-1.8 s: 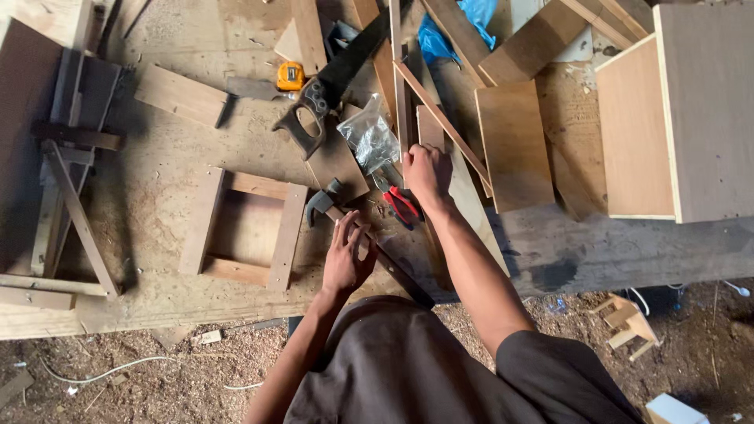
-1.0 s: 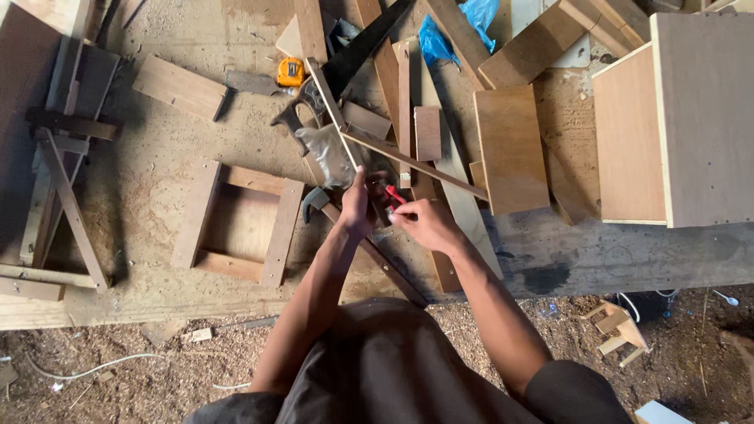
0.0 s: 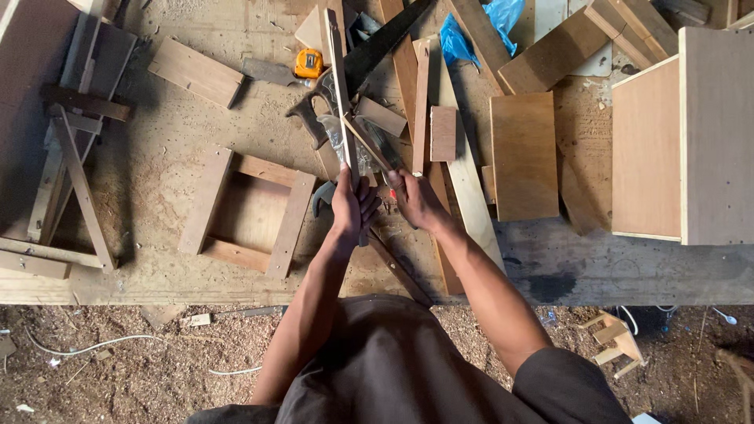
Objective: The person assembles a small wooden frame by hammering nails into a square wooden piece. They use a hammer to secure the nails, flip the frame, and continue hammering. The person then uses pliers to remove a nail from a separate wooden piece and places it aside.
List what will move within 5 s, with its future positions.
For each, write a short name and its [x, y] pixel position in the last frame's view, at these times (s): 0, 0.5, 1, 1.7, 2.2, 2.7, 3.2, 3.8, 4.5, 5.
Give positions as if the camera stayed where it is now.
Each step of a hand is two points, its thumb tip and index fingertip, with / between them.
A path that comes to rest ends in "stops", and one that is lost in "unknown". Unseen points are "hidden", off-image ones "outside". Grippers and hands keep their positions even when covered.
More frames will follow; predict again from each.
thin wooden strip with pale edge: [346, 130] [343, 123] [340, 114] [336, 129] [325, 143] [295, 173] [289, 154] [236, 166] [214, 160] [208, 157]
thin brown wooden strip: [398, 183] [392, 188] [402, 219] [403, 206] [408, 199] [435, 144] [430, 187] stops
red-handled pliers: [392, 193] [392, 193] [392, 193] [392, 193] [392, 193] [392, 193] [395, 191] [369, 231] [358, 241] [360, 243]
left hand: [342, 162]/[356, 196] [339, 164]/[355, 192] [327, 161]/[333, 195] [344, 176]/[345, 212] [320, 171]/[327, 213] [292, 185]/[302, 224] [290, 170]/[314, 184] [261, 184]/[291, 187] [275, 196]/[301, 194] [288, 207]/[304, 200]
right hand: [396, 172]/[397, 189] [390, 177]/[393, 202] [393, 179]/[394, 210] [391, 190]/[389, 192] [393, 170]/[402, 172] [426, 134]/[441, 121] [393, 206]/[409, 185] [373, 242]/[372, 243] [365, 254]/[365, 247] [368, 252]/[368, 244]

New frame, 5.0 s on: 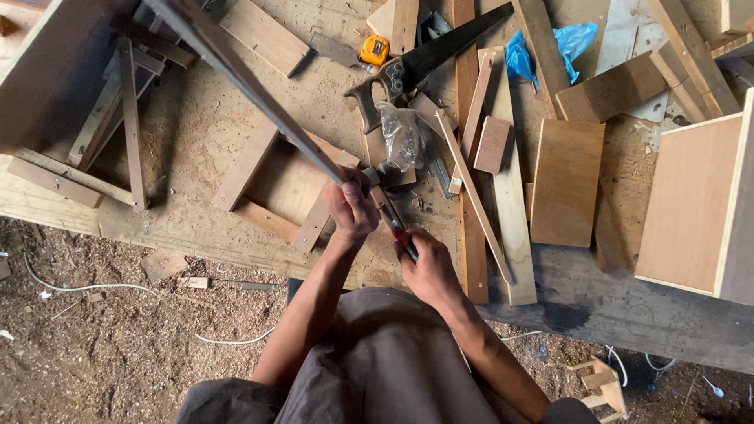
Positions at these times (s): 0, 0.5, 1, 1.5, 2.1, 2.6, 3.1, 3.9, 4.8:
thin wooden strip with pale edge: [283, 121] [287, 122] [282, 119] [284, 118] [341, 118] [330, 117] [294, 121] [306, 123] [297, 156]
red-handled pliers: [401, 236] [397, 250] [395, 243] [388, 234] [385, 243] [388, 242] [406, 233] [408, 236] [498, 199]
left hand: [348, 185]/[359, 183] [334, 182]/[352, 187] [310, 175]/[347, 196] [305, 171]/[329, 187] [328, 142]/[352, 173] [324, 154]/[350, 184] [297, 152]/[333, 150] [325, 146]/[337, 147] [295, 154]/[309, 163]
right hand: [401, 248]/[401, 240] [386, 257]/[389, 258] [384, 256]/[403, 263] [388, 239]/[392, 245] [379, 259]/[391, 265] [382, 256]/[392, 265] [403, 239]/[408, 238] [402, 244]/[409, 242] [494, 214]/[513, 191]

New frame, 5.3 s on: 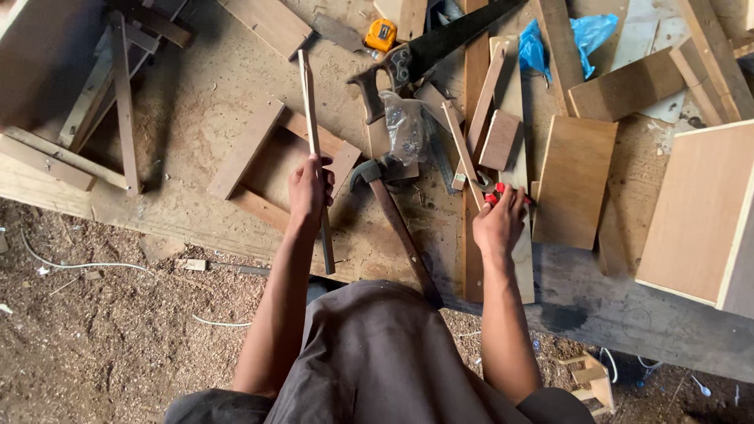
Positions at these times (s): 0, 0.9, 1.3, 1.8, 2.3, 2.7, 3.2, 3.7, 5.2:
thin wooden strip with pale edge: [316, 161] [317, 178] [219, 158] [210, 152] [200, 155] [198, 152] [201, 149] [173, 112] [218, 150]
red-handled pliers: [494, 193] [496, 188] [513, 190] stops
small square wooden frame with plywood panel: [284, 170] [284, 170] [284, 170] [285, 170] [276, 168] [270, 168] [269, 169] [257, 135] [292, 168]
left hand: [313, 156]/[330, 164] [310, 169]/[331, 173] [237, 155]/[231, 155] [227, 149]/[225, 146] [217, 150]/[220, 151] [212, 148]/[218, 156] [216, 144]/[218, 157] [188, 130]/[194, 112] [230, 159]/[231, 166]
right hand: [485, 205]/[510, 184] [487, 201]/[511, 180] [395, 195]/[396, 195] [330, 195]/[340, 194] [328, 189]/[340, 186] [321, 189]/[329, 192] [316, 175]/[333, 177] [323, 149]/[320, 154] [326, 184]/[333, 180]

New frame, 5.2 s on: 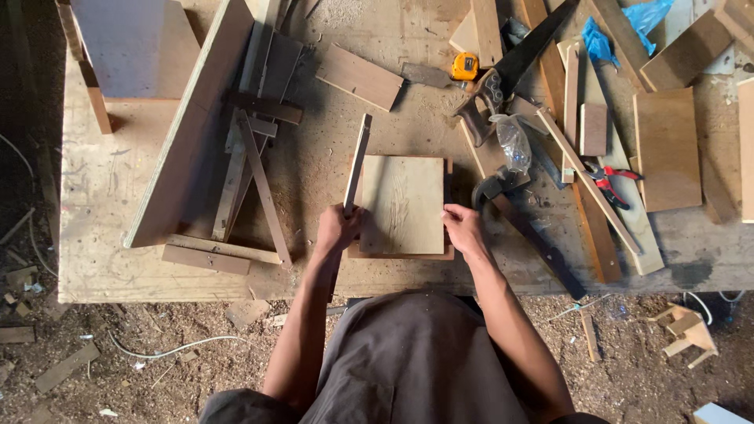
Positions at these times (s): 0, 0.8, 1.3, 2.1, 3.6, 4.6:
thin wooden strip with pale edge: [349, 206] [408, 211] [531, 205] [648, 137] [658, 159] [658, 159]
small square wooden frame with plywood panel: [402, 206] [403, 206] [444, 201] stops
long pale wooden plank: [613, 159] [613, 159] [613, 159] [613, 159] [613, 159] [659, 130]
left hand: [361, 211]/[358, 218] [406, 213]/[409, 208] [516, 221]/[527, 194] [629, 189]/[632, 166] [615, 207]/[614, 187] [657, 208]/[658, 197]
right hand: [442, 213]/[443, 209] [455, 218]/[462, 200] [547, 226]/[547, 218] [674, 172]/[678, 165] [652, 232]/[659, 224] [695, 233]/[705, 226]

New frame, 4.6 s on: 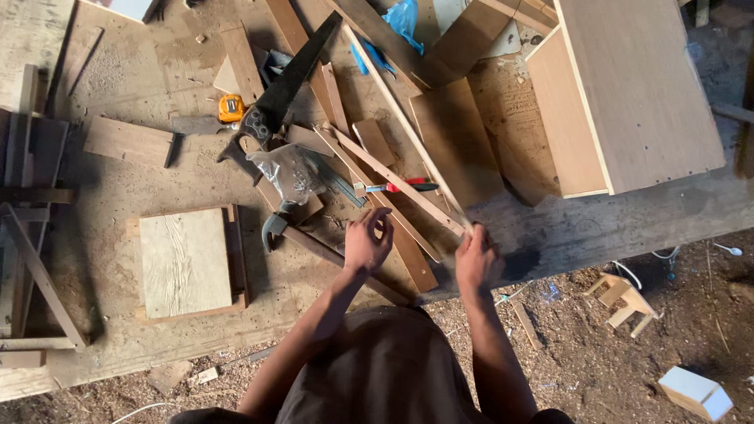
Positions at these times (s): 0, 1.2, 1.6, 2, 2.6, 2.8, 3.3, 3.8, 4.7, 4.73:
small square wooden frame with plywood panel: [188, 263] [183, 265] [155, 264] [144, 248] [134, 252] [124, 254] [121, 220] [132, 212] [124, 206] [126, 207]
long pale wooden plank: [410, 132] [259, 186] [231, 205] [246, 216] [238, 224] [209, 215] [206, 221] [231, 232] [268, 224] [268, 227]
left hand: [387, 224]/[390, 212] [226, 273]/[148, 261] [195, 295]/[141, 250] [179, 282]/[146, 254] [177, 285]/[121, 259] [162, 291]/[83, 278] [156, 257]/[75, 246] [164, 252]/[101, 238] [153, 254]/[90, 201] [154, 255]/[95, 200]
right hand: [468, 233]/[476, 224] [305, 258]/[313, 264] [266, 277]/[277, 286] [264, 287]/[279, 295] [263, 287]/[280, 287] [239, 306]/[254, 266] [229, 309]/[222, 275] [257, 313]/[249, 281] [201, 249]/[186, 219] [203, 253]/[189, 223]

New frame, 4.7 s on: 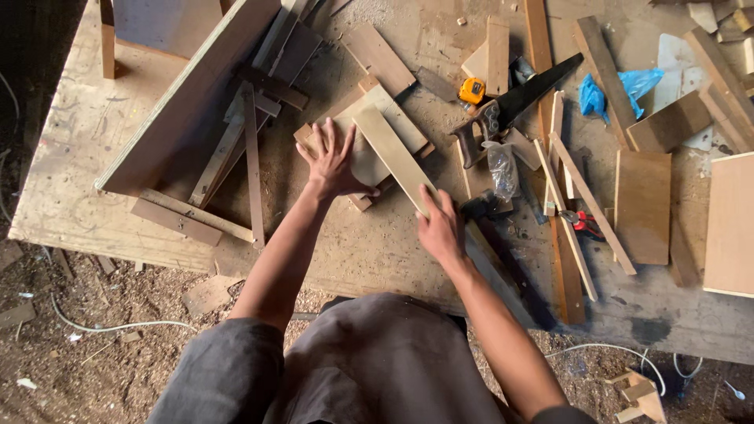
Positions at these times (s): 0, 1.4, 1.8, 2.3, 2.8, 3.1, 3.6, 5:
small square wooden frame with plywood panel: [364, 144] [369, 147] [367, 144] [367, 140] [365, 145] [349, 140] [364, 106] [366, 156]
long pale wooden plank: [439, 216] [450, 234] [442, 231] [437, 227] [440, 226] [430, 221] [422, 196] [430, 214]
left hand: [374, 198]/[349, 126] [373, 204]/[353, 132] [373, 202]/[354, 131] [375, 201]/[353, 130] [328, 157]/[302, 138] [314, 186]/[324, 180] [383, 193]/[352, 156] [374, 215]/[355, 199]
right hand: [418, 216]/[423, 185] [399, 197]/[414, 172] [392, 202]/[409, 174] [405, 212]/[420, 187] [407, 211]/[418, 189] [404, 208]/[411, 185] [431, 183]/[413, 187] [412, 216]/[423, 194]

